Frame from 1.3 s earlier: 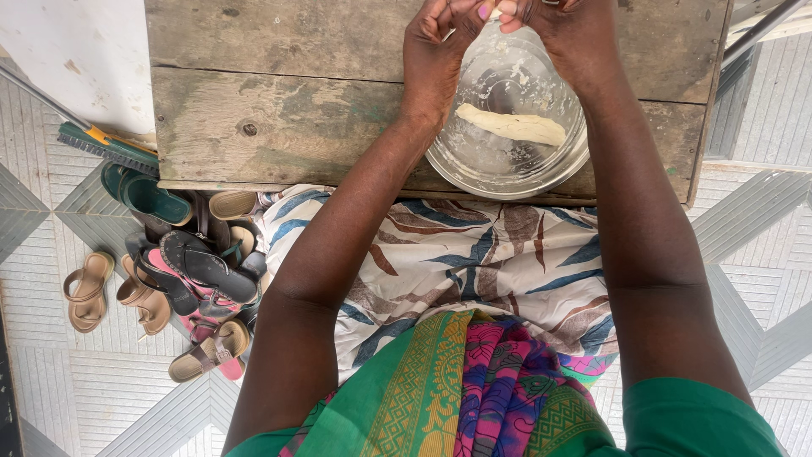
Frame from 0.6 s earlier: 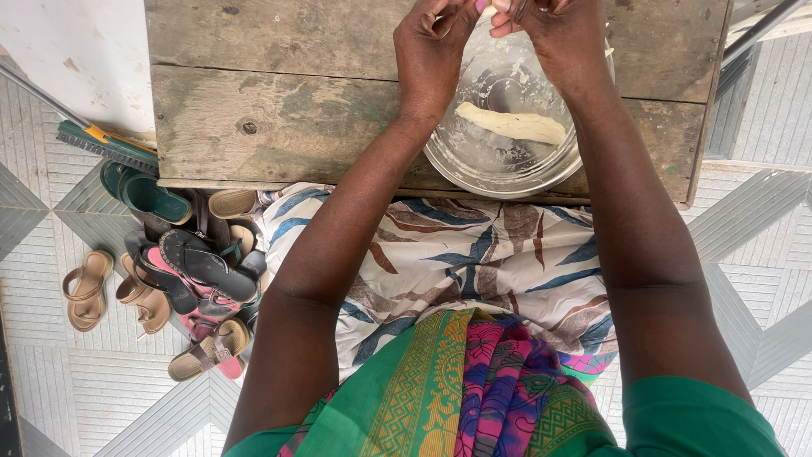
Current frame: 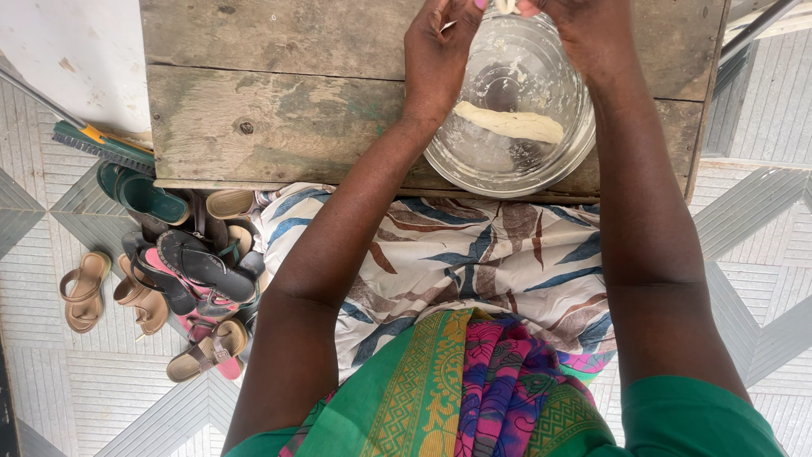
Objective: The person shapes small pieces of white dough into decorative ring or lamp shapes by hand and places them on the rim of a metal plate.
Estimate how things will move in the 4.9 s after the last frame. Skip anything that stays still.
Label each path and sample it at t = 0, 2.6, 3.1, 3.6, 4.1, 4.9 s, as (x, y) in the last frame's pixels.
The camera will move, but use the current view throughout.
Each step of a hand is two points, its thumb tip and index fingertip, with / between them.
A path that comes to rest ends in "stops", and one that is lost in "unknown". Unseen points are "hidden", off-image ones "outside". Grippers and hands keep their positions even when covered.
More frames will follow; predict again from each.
long white dough log: (510, 123) (510, 123) (510, 123) (517, 118) (513, 80) (535, 118)
left hand: (481, 12)/(480, 2) (468, 11)/(474, 9) (512, 120)/(510, 94) (489, 121)/(501, 91) (509, 57)/(506, 34) (493, 55)/(493, 54)

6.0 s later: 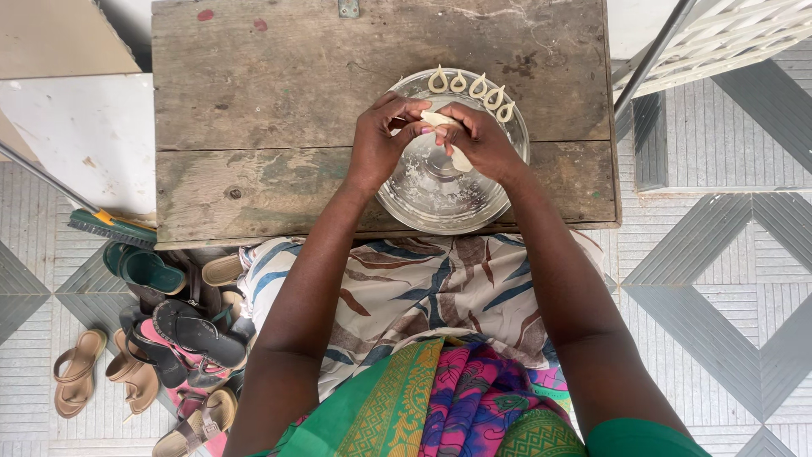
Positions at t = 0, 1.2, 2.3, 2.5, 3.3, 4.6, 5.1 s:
long white dough log: (448, 135) (460, 151) (463, 148) (464, 152) (442, 161) (492, 171) (492, 171)
left hand: (431, 127)/(431, 105) (427, 127)/(431, 110) (433, 129)/(432, 116) (432, 127)/(432, 118) (394, 101)/(404, 93) (394, 90)/(384, 51) (411, 111)/(391, 64)
right hand: (440, 127)/(433, 128) (438, 123)/(434, 133) (440, 126)/(438, 131) (446, 125)/(443, 130) (437, 150)/(438, 154) (466, 109)/(429, 58) (461, 99)/(435, 59)

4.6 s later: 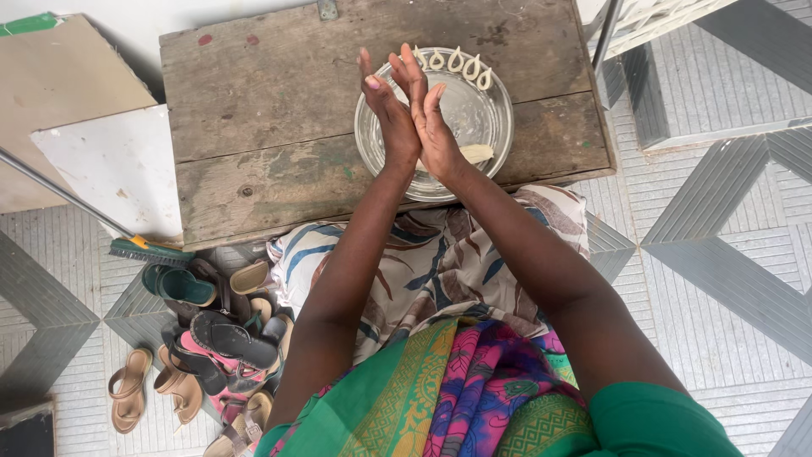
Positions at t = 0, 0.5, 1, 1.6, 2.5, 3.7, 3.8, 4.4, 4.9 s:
small thin dough strip: hidden hidden hidden hidden hidden (435, 143) (440, 145) (412, 147) (421, 149)
left hand: (377, 87)/(366, 54) (394, 104)/(374, 65) (396, 101)/(389, 75) (388, 98)/(397, 89) (387, 106)/(402, 96) (400, 119)/(419, 102) (402, 120)/(420, 101) (374, 105)/(390, 88) (381, 108)/(391, 86)
right hand: (443, 94)/(405, 52) (441, 87)/(415, 54) (455, 87)/(434, 48) (444, 95)/(429, 52) (430, 104)/(421, 60) (440, 86)/(443, 45) (443, 83)/(445, 43) (423, 118)/(415, 74) (436, 108)/(418, 65)

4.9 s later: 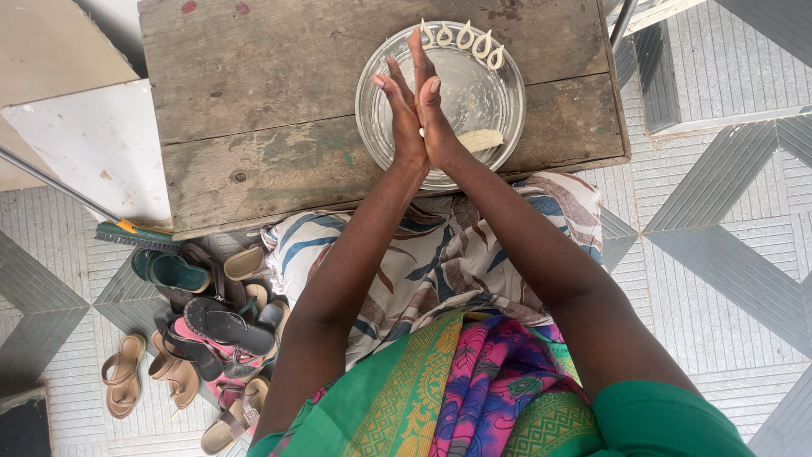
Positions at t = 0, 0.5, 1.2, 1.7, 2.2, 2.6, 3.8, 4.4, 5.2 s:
small thin dough strip: (422, 132) (441, 132) hidden hidden (440, 131) hidden (445, 129) (419, 136) (435, 74)
left hand: (378, 87)/(388, 59) (398, 100)/(452, 92) (392, 96)/(413, 66) (396, 90)/(429, 60) (404, 99)/(440, 83) (404, 95)/(451, 89) (394, 93)/(459, 85) (387, 95)/(420, 97) (425, 81)/(423, 76)
right hand: (439, 89)/(419, 37) (426, 55)/(462, 9) (422, 102)/(403, 49) (445, 101)/(429, 44) (462, 90)/(449, 34) (454, 99)/(438, 40) (444, 56)/(451, 23) (447, 354)/(443, 347) (449, 96)/(447, 67)

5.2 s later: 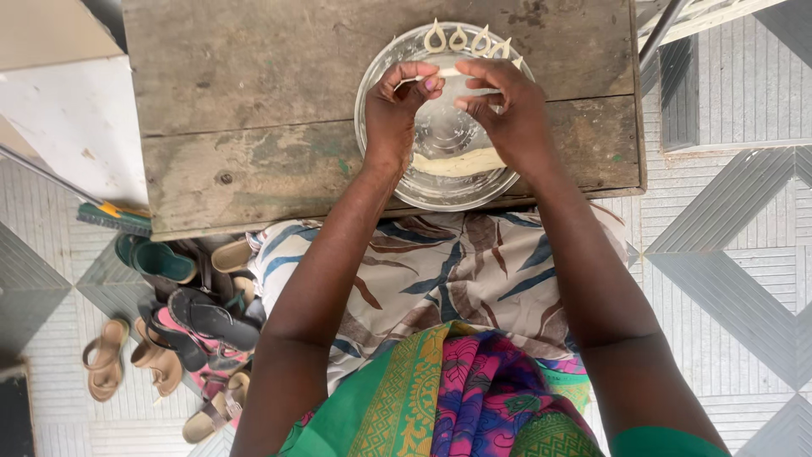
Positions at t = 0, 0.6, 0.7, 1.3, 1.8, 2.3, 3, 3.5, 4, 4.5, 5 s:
small thin dough strip: (448, 72) (456, 87) (456, 83) (454, 70) (452, 73) (456, 81) (455, 68) (457, 84) (454, 92) (451, 80) (455, 77)
left hand: (435, 78)/(434, 73) (446, 85)/(447, 75) (443, 84)/(444, 72) (421, 68)/(424, 55) (431, 76)/(435, 65) (448, 88)/(447, 76) (424, 74)/(422, 64) (446, 87)/(452, 70) (448, 85)/(439, 75) (434, 82)/(437, 63) (431, 77)/(432, 64)
right hand: (461, 99)/(461, 67) (461, 91)/(457, 78) (464, 89)/(462, 77) (486, 69)/(486, 68) (469, 73)/(458, 61) (466, 83)/(467, 74) (486, 67)/(488, 63) (466, 84)/(467, 79) (459, 92)/(454, 83) (468, 80)/(466, 72) (477, 74)/(476, 69)

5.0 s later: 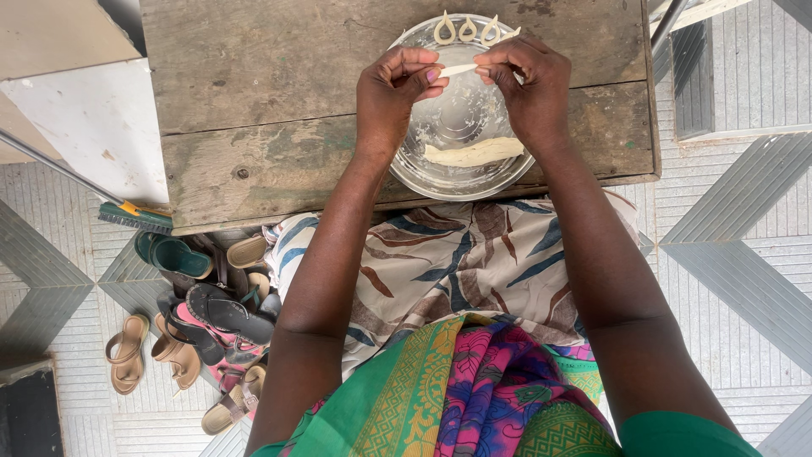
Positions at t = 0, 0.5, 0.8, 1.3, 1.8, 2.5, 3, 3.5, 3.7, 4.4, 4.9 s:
small thin dough strip: (457, 69) (458, 66) (492, 55) (468, 74) (464, 70) (464, 66) (463, 62) (464, 60) (465, 60) (472, 77) (469, 77)
left hand: (433, 69)/(433, 56) (428, 71)/(429, 58) (416, 62)/(418, 48) (460, 82)/(459, 63) (453, 76)/(451, 63) (446, 68)/(446, 58) (438, 72)/(445, 56) (437, 63)/(439, 56) (436, 62)/(439, 63) (461, 85)/(468, 62) (465, 90)/(461, 77)
right hand: (479, 65)/(477, 59) (485, 61)/(484, 55) (508, 46)/(506, 47) (475, 69)/(471, 64) (478, 66)/(477, 62) (482, 64)/(482, 59) (488, 59)/(487, 54) (491, 57)/(491, 52) (491, 57)/(492, 53) (485, 69)/(484, 66) (477, 78)/(475, 64)

